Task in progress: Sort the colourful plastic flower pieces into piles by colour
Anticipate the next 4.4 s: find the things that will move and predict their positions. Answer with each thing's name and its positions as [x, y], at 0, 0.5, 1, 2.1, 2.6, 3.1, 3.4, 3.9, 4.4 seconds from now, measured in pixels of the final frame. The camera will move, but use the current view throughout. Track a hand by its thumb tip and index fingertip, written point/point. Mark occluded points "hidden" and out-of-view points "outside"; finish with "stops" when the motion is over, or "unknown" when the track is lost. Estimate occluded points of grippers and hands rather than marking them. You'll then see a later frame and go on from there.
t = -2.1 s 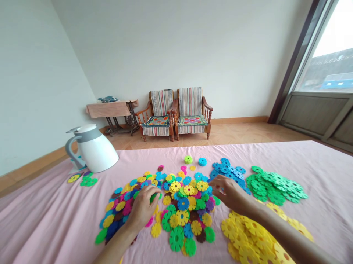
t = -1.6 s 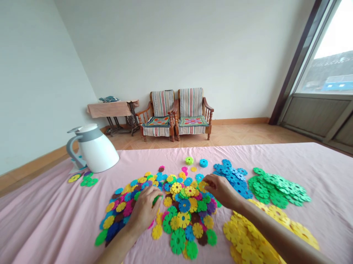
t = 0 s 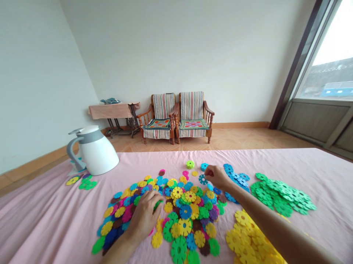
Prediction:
light blue flower piece: [203, 179] [205, 165] stops
yellow flower piece: [177, 193] [177, 193] [177, 193] [177, 193] [177, 193] [179, 191] [219, 177] hidden hidden
right hand: [206, 177]/[205, 176] [206, 159]/[206, 158] [206, 160]/[207, 159] [201, 166]/[204, 160] [185, 184]/[184, 181] [178, 194]/[176, 189] [219, 173]/[215, 175] unknown

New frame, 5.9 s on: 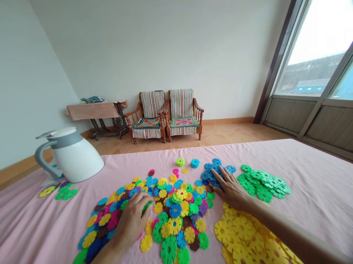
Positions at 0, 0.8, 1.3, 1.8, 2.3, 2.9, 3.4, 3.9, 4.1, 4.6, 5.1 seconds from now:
yellow flower piece: [181, 194] [181, 194] [181, 194] [181, 194] [181, 194] [199, 190] hidden hidden hidden hidden hidden
lime green flower piece: [177, 197] [177, 197] [177, 197] [177, 197] [177, 197] [177, 197] [177, 197] [177, 197] [182, 197] [194, 196] [192, 208]
left hand: [152, 203]/[155, 204] [151, 204]/[155, 204] [152, 204]/[155, 203] [152, 204]/[155, 204] [152, 204]/[156, 204] [152, 205]/[156, 204] [152, 204]/[156, 204] [152, 204]/[157, 204] [152, 204]/[156, 204] [155, 203]/[158, 199] [197, 220]/[198, 201]
right hand: [214, 186]/[212, 170] [213, 178]/[199, 172] [232, 172]/[228, 174] [242, 185]/[238, 184] [192, 200]/[182, 196] [199, 188]/[194, 190] [213, 196]/[211, 201] unknown

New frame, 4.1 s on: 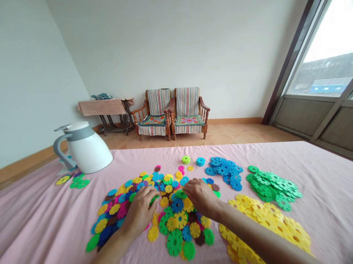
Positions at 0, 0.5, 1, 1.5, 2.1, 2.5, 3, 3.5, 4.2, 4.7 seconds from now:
lime green flower piece: [187, 193] [199, 193] [198, 205] [181, 160] [185, 157] stops
green flower piece: hidden [181, 193] [181, 193] [181, 193] [181, 193] [181, 193] [181, 193] [181, 193] [212, 176] hidden
left hand: [159, 198]/[162, 198] [162, 197]/[164, 194] [203, 215]/[204, 198] [183, 164]/[182, 157] [187, 161]/[185, 159] [187, 161]/[186, 160] [181, 166]/[182, 164] [162, 199]/[166, 196] [159, 200]/[163, 197] [154, 198]/[158, 195]
right hand: [187, 192]/[186, 198] [204, 190]/[202, 191] [204, 203]/[202, 199] [219, 198]/[216, 201] [221, 198]/[216, 201] [221, 198]/[216, 202] [222, 198]/[219, 200] [200, 204]/[192, 205] [214, 176]/[210, 177] [245, 172]/[239, 169]

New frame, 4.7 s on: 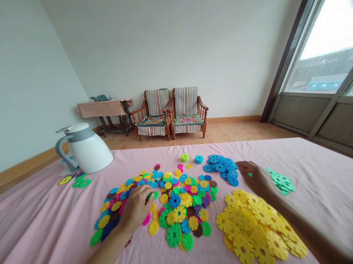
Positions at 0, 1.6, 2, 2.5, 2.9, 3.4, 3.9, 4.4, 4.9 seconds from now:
green flower piece: [169, 208] [257, 173] hidden hidden hidden hidden hidden hidden hidden
yellow flower piece: [179, 214] [179, 214] [179, 214] [182, 219] [247, 203] [256, 219] [256, 219] hidden hidden
green flower piece: [174, 235] [174, 235] [174, 235] [174, 235] [174, 235] [174, 235] [176, 234] [265, 174] hidden
right hand: [241, 168]/[235, 166] [260, 168]/[259, 171] [210, 197]/[203, 199] [186, 226]/[179, 224] [231, 195]/[230, 201] [184, 241]/[176, 236] [185, 233]/[180, 231] [253, 166]/[250, 165] [168, 225]/[164, 224]

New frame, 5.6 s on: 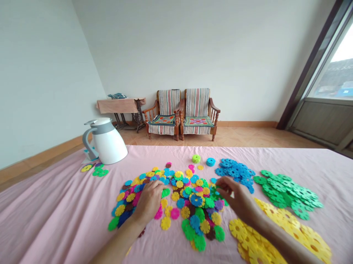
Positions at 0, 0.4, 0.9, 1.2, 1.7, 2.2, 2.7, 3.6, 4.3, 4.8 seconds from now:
blue flower piece: [196, 200] [196, 200] [196, 200] [196, 200] [221, 183] [239, 171] hidden hidden hidden hidden
yellow flower piece: hidden hidden hidden hidden hidden hidden hidden [188, 207] [188, 207] [208, 200]

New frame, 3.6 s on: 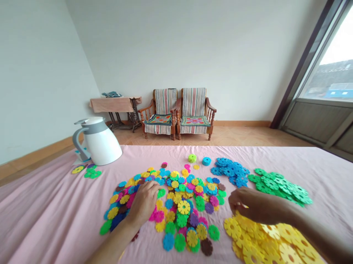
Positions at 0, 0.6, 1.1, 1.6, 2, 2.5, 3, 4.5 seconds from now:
yellow flower piece: [184, 208] [183, 208] [203, 200] hidden hidden hidden hidden hidden
blue flower piece: hidden hidden [188, 205] [188, 205] [188, 205] [195, 198] [239, 172] hidden
left hand: [158, 190]/[165, 190] [158, 191]/[165, 190] [157, 191]/[165, 189] [157, 190]/[165, 189] [158, 190]/[164, 189] [158, 191]/[165, 189] [158, 190]/[165, 189] [210, 217]/[213, 192]
right hand: [237, 203]/[234, 211] [192, 213]/[176, 210] [204, 193]/[198, 198] [226, 200]/[222, 205] [194, 213]/[185, 203] [200, 199]/[197, 196] [239, 170]/[235, 167] [215, 200]/[216, 198]

